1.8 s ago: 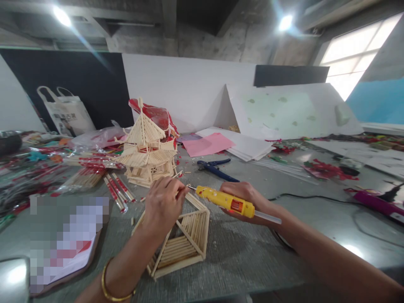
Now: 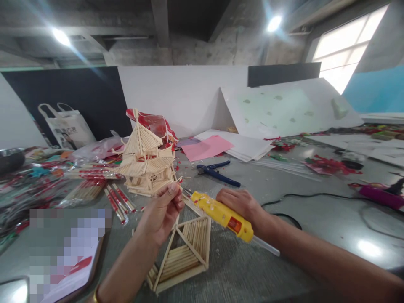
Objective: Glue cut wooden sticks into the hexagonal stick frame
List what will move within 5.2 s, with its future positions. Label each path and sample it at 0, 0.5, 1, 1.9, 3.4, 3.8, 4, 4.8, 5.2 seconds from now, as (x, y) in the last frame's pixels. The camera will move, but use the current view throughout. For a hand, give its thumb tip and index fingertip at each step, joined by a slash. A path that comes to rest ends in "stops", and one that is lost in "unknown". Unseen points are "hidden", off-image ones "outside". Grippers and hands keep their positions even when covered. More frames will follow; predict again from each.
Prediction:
yellow hot glue gun: (224, 216) (220, 217) (217, 219) (217, 222) (235, 178) (234, 178) (233, 178) (232, 179) (231, 180)
short wooden stick piece: (177, 183) (176, 182) (175, 182) (175, 183) (181, 232) (182, 238) stops
left hand: (180, 185)/(175, 192) (181, 186)/(177, 190) (180, 185)/(177, 190) (180, 186)/(177, 192) (177, 237)/(177, 241) (180, 237)/(179, 244) (176, 240)/(177, 249) (177, 241)/(176, 247) (179, 238)/(177, 247)
right hand: (220, 213)/(221, 213) (219, 212)/(221, 213) (219, 213)/(223, 215) (220, 212)/(224, 216) (237, 181)/(240, 181) stops

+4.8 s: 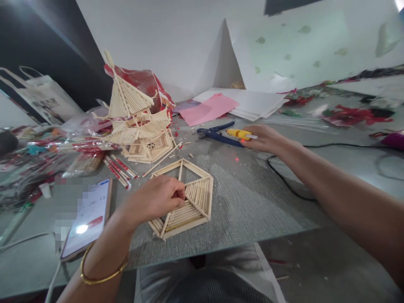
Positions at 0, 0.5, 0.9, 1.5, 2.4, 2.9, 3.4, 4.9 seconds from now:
yellow hot glue gun: (241, 135) (240, 135) (240, 135) (240, 135) (241, 135) (247, 134) (257, 140) (257, 140)
right hand: (242, 141)/(245, 141) (241, 142)/(245, 141) (241, 142)/(245, 141) (241, 142)/(244, 141) (245, 143)/(246, 139) (247, 141)/(252, 135) unknown

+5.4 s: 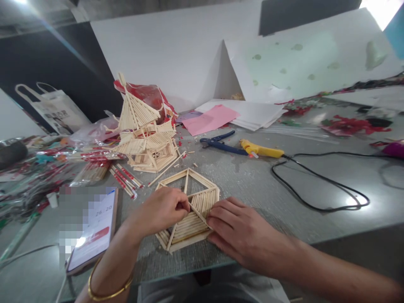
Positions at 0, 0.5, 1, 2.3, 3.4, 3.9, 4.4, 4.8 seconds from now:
left hand: (183, 211)/(188, 217) (183, 210)/(188, 218) (184, 211)/(188, 219) (174, 192)/(173, 196) unknown
right hand: (210, 236)/(212, 232) (209, 235)/(212, 232) (209, 236)/(213, 233) (205, 181)/(213, 185) unknown

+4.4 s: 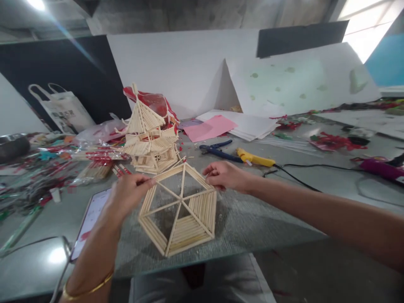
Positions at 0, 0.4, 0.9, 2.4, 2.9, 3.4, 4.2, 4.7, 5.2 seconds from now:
long wooden stick: (170, 167) (170, 167) (170, 167) (172, 149) (166, 167) hidden hidden hidden hidden
medium wooden stick: hidden hidden hidden hidden (184, 150) (197, 177) (190, 179) (189, 200) (187, 200)
right hand: (209, 183)/(205, 178) (209, 187)/(205, 188) (211, 187)/(206, 189) (174, 154)/(177, 153) (189, 158)/(191, 154) (218, 178)/(215, 181) (195, 187)/(199, 188) (199, 207)/(201, 212) (197, 210)/(200, 214)

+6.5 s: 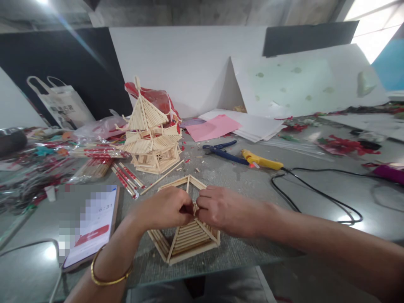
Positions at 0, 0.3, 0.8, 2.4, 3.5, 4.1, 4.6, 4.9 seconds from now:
blue-handled cutters: (222, 151) (222, 151) (222, 151) (212, 148) (212, 179) stops
medium wooden stick: (194, 208) (194, 207) (195, 205) (177, 148) (193, 157) (197, 159) stops
left hand: (190, 216)/(188, 222) (191, 216)/(186, 224) (189, 209)/(191, 212) (173, 164)/(172, 168) (185, 171)/(184, 174) (188, 173)/(182, 167) (188, 172)/(181, 165) (187, 172)/(181, 164)
right hand: (204, 216)/(207, 220) (203, 215)/(208, 222) (203, 206)/(208, 212) (202, 152)/(207, 153) (225, 194)/(222, 188) stops

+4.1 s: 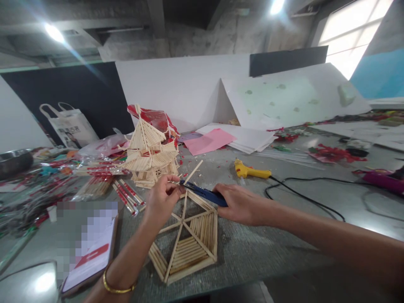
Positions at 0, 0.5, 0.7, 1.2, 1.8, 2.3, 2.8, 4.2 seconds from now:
blue-handled cutters: (205, 194) (204, 192) (203, 192) (202, 189) (194, 181) (189, 183) (199, 168) (200, 167)
medium wooden stick: (191, 174) (191, 173) (191, 173) (190, 173) (186, 171) (181, 175) hidden hidden
left hand: (183, 188)/(178, 182) (183, 187)/(177, 180) (183, 187)/(177, 179) (183, 187)/(178, 177) (178, 183)/(175, 172) (175, 186)/(172, 182) (178, 192)/(178, 192) (186, 233)/(187, 234)
right hand: (218, 207)/(217, 203) (218, 205)/(218, 203) (217, 206)/(218, 203) (216, 199)/(217, 198) (199, 191)/(208, 186) (196, 194)/(202, 187) (194, 175)/(207, 171) (192, 171)/(203, 167)

